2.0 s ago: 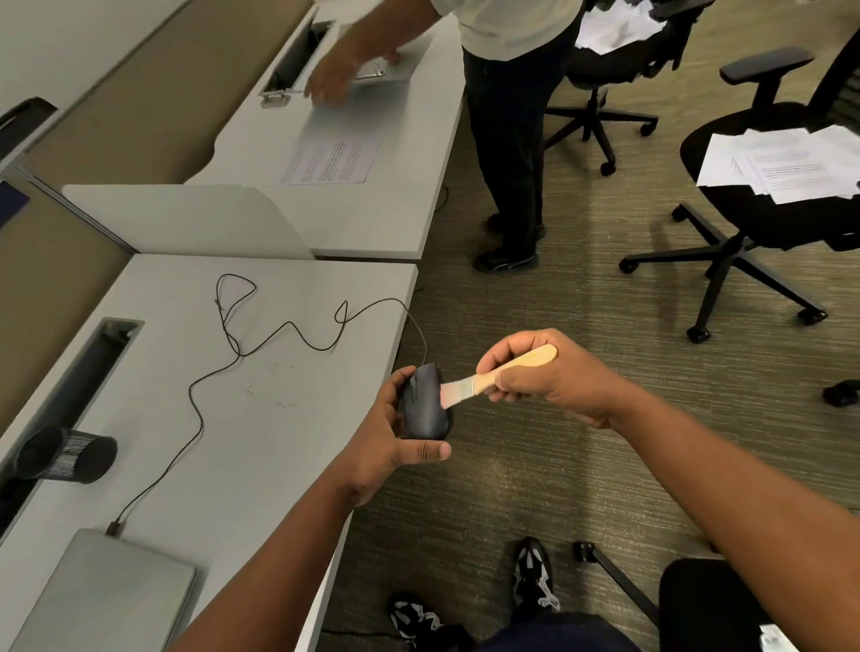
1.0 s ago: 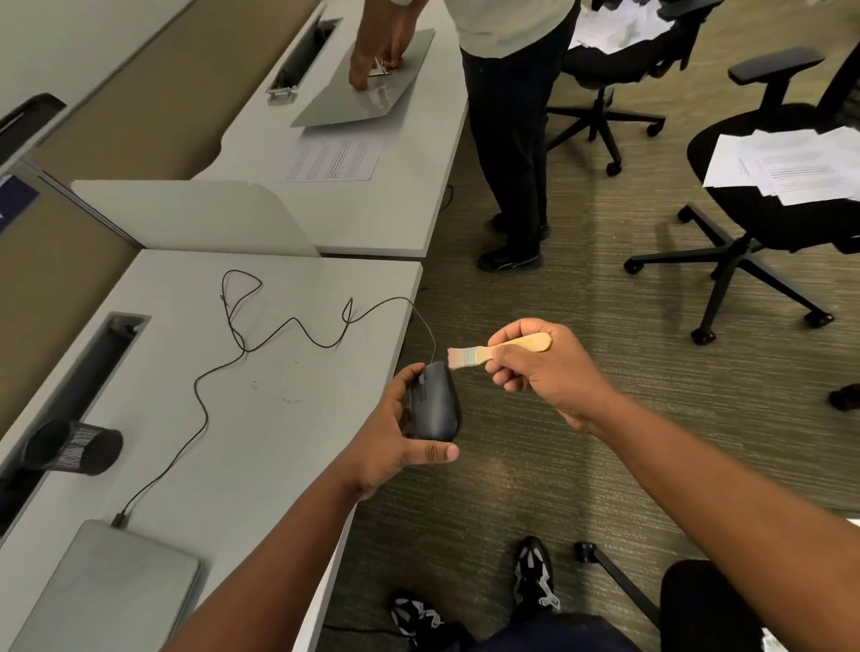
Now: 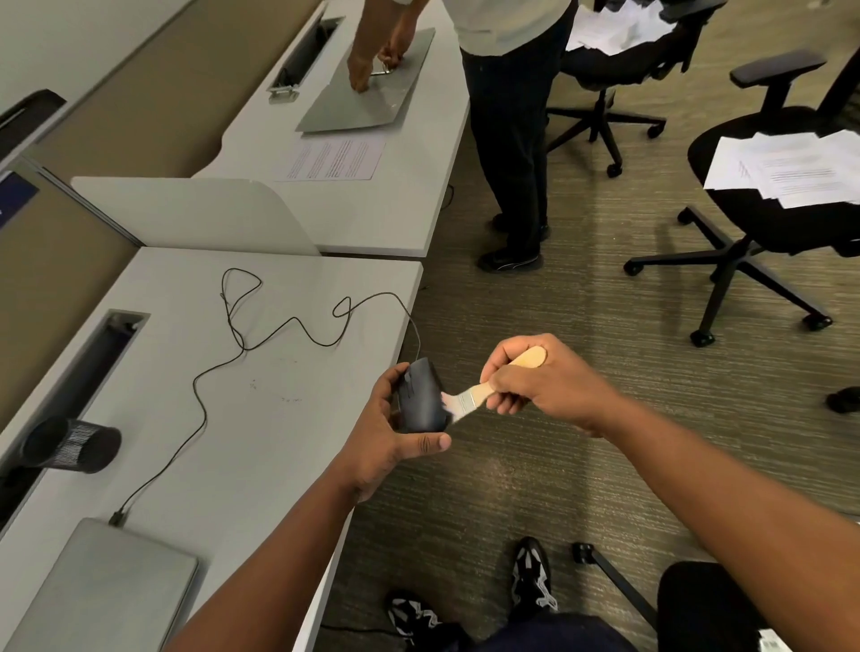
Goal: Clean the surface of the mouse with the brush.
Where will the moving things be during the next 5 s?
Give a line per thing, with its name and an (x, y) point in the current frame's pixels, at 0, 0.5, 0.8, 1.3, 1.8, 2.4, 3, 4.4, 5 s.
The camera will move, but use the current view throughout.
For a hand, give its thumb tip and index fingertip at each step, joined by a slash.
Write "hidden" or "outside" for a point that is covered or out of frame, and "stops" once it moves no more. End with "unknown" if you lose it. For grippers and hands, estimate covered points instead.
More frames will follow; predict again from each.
black wired computer mouse: (422, 397) (420, 395) (421, 396) (418, 394) (417, 389) (432, 396) (444, 409) (452, 428) (457, 435)
small wooden-handled brush: (493, 383) (491, 385) (497, 368) (491, 398) (493, 386) (495, 351) (496, 364) (475, 381) (485, 351)
left hand: (451, 446)/(417, 367) (452, 440)/(414, 367) (453, 442)/(416, 368) (450, 440)/(416, 367) (449, 434)/(414, 363) (456, 450)/(431, 366) (464, 468)/(439, 370) (464, 488)/(426, 356) (468, 493)/(423, 358)
right hand: (495, 385)/(487, 392) (490, 384)/(481, 388) (494, 370)/(485, 370) (493, 401)/(483, 400) (491, 393)/(486, 391) (493, 360)/(486, 353) (492, 368)/(484, 366) (471, 366)/(477, 362) (479, 348)/(491, 342)

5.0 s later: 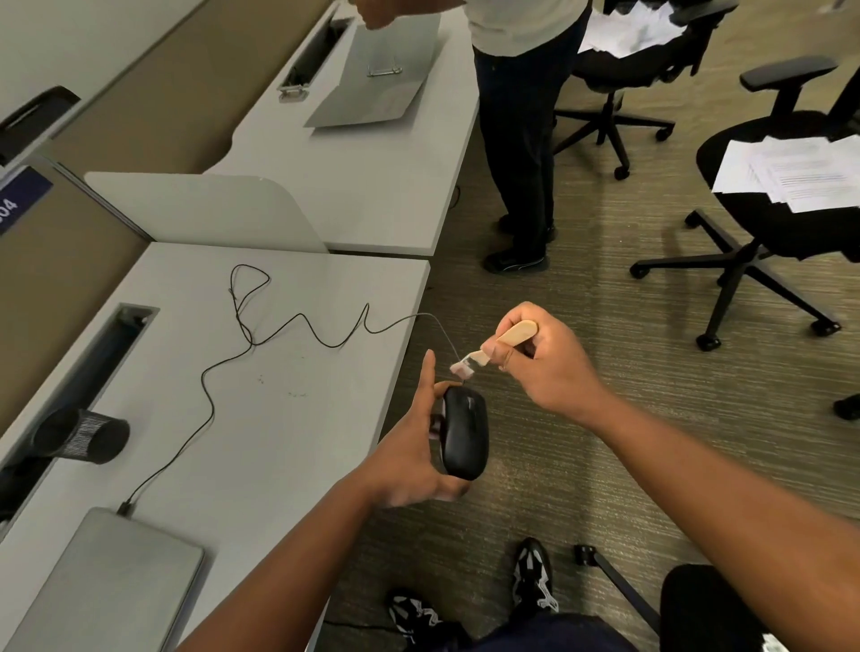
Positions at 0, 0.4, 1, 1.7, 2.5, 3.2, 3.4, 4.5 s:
small wooden-handled brush: (493, 348) (492, 359) (502, 351) (515, 350) (490, 360) (485, 362) (494, 346) (495, 361)
left hand: (474, 488)/(430, 354) (478, 488)/(430, 350) (471, 478)/(443, 355) (472, 472)/(449, 361) (472, 475)/(436, 347) (474, 481)/(437, 350) (471, 481)/(434, 351) (473, 492)/(441, 360)
right hand: (487, 345)/(499, 339) (492, 350)/(500, 342) (507, 343)/(514, 337) (518, 342)/(524, 336) (477, 349)/(492, 346) (476, 362)/(481, 352) (482, 346)/(492, 332) (489, 344)/(499, 341)

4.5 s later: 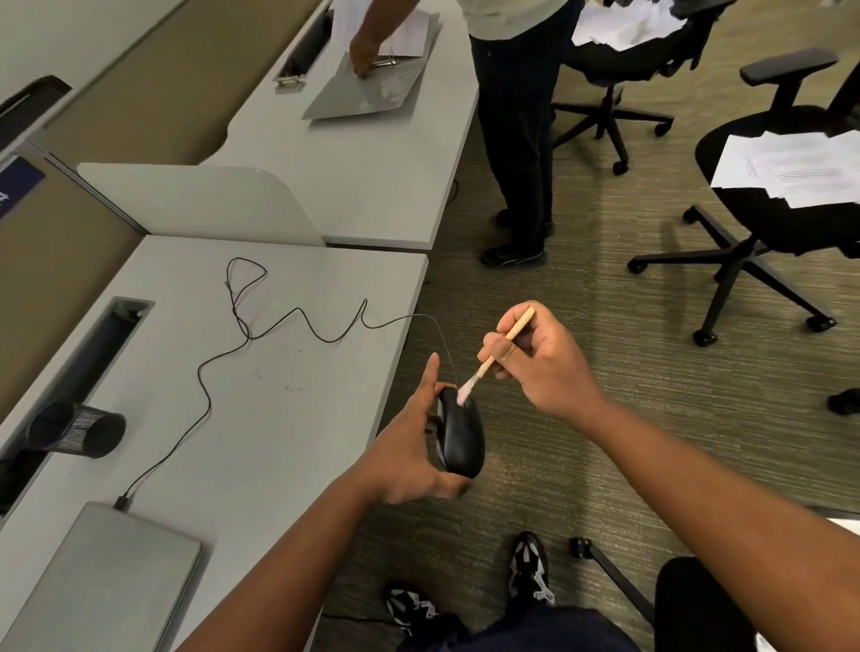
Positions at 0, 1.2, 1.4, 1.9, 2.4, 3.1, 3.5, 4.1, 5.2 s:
black wired computer mouse: (460, 432) (456, 421) (459, 418) (460, 416) (454, 414) (452, 411) (448, 411) (454, 410) (459, 409)
small wooden-handled brush: (494, 355) (517, 360) (508, 346) (490, 350) (486, 375) (473, 389) (505, 379) (506, 362) (510, 343)
left hand: (471, 486)/(440, 354) (469, 477)/(433, 355) (472, 472)/(439, 354) (472, 466)/(438, 350) stops
right hand: (488, 337)/(498, 334) (521, 349)/(522, 339) (518, 337)/(523, 326) (493, 344)/(502, 332) (487, 365)/(493, 354) (474, 379)/(475, 367) (498, 363)/(500, 353) (510, 353)/(517, 339) (512, 336)/(518, 328)

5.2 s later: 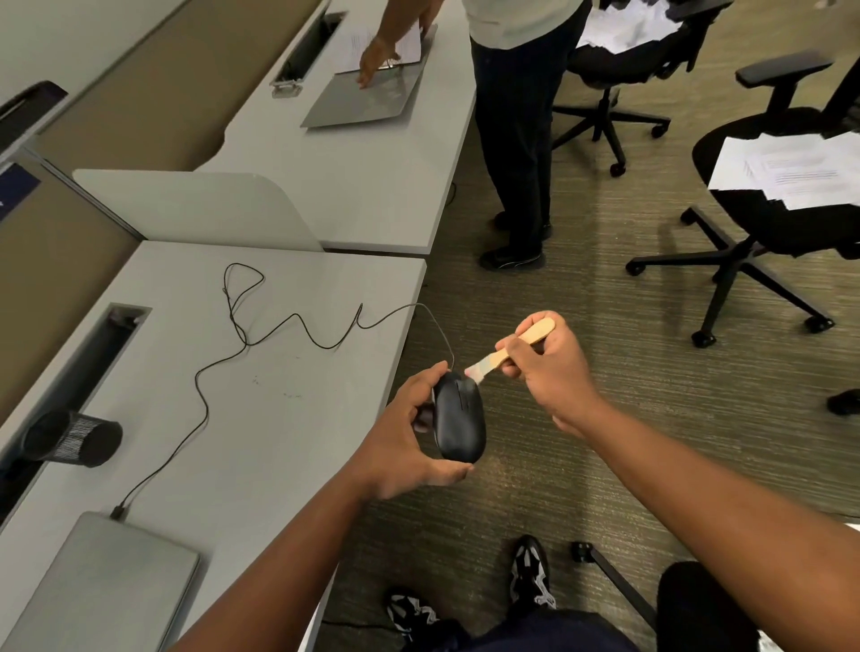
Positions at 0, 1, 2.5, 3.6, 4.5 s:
black wired computer mouse: (458, 417) (461, 422) (458, 429) (456, 437) (458, 441)
small wooden-handled brush: (509, 350) (498, 348) (489, 354) (486, 375) (487, 386)
left hand: (472, 472)/(450, 365) (472, 475)/(454, 367) (469, 484)/(439, 364) (477, 490)/(417, 354) (479, 498)/(424, 355)
right hand: (511, 343)/(517, 334) (497, 337)/(502, 331) (485, 346)/(488, 348) (484, 368)/(483, 379) (484, 374)/(481, 387)

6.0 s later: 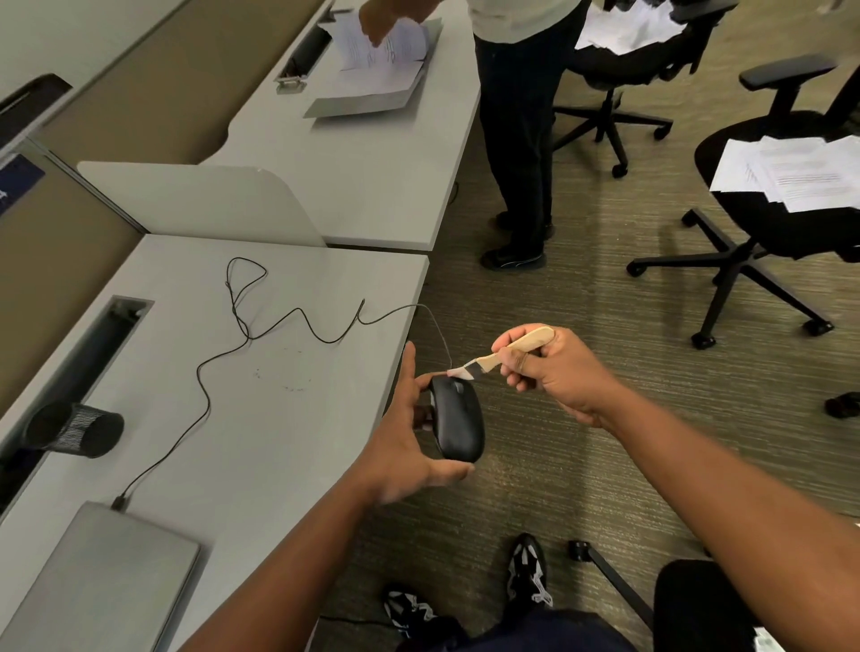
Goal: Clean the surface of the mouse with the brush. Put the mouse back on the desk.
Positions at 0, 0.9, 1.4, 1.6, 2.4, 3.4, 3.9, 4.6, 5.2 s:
black wired computer mouse: (456, 418) (418, 380) (417, 371) (408, 369) (404, 365) (412, 363) (428, 380) (379, 410) (298, 381)
small wooden-handled brush: (501, 355) (492, 368) (470, 388) (494, 370) (487, 377) (485, 351) (480, 345) (437, 338) (323, 345)
left hand: (473, 470)/(410, 343) (454, 403)/(402, 353) (398, 369)/(398, 358) (396, 369)/(387, 358) (411, 361)/(374, 365) (421, 361)/(381, 348) (424, 383)/(393, 344) (376, 410)/(358, 382) (302, 385)/(287, 360)
right hand: (501, 358)/(495, 355) (490, 372)/(484, 371) (471, 394)/(462, 391) (488, 372)/(482, 370) (479, 379)/(471, 377) (487, 346)/(481, 344) (485, 340)/(478, 339) (439, 331)/(430, 327) (291, 415)/(302, 364)

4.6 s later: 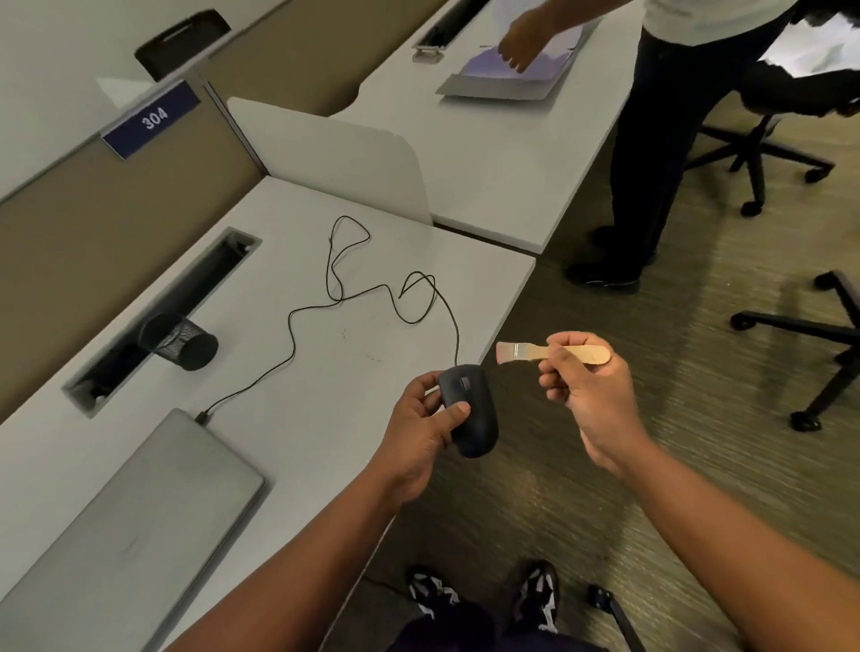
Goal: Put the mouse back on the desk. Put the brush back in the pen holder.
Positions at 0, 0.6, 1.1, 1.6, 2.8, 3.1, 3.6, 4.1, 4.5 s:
black wired computer mouse: (469, 409) (395, 357) (418, 321) (404, 287) (392, 287) (388, 286) (387, 289) stops
small wooden-handled brush: (552, 354) (430, 329) (447, 298) (426, 265) (411, 264) (406, 262) (404, 266) (406, 252) (358, 254)
left hand: (467, 408)/(453, 374) (397, 361)/(385, 332) (366, 309)/(359, 296) (367, 292)/(378, 289) (361, 267)/(350, 273) (351, 281)/(347, 269) (360, 289)/(366, 284) (351, 299)/(360, 287) (303, 338)/(307, 324)
right hand: (556, 346)/(547, 340) (384, 389)/(404, 342) (417, 343)/(429, 310) (406, 308)/(411, 278) (397, 308)/(399, 280) (390, 303)/(396, 276) (389, 306)/(394, 279) (399, 267)/(397, 259) (359, 268)/(354, 249)

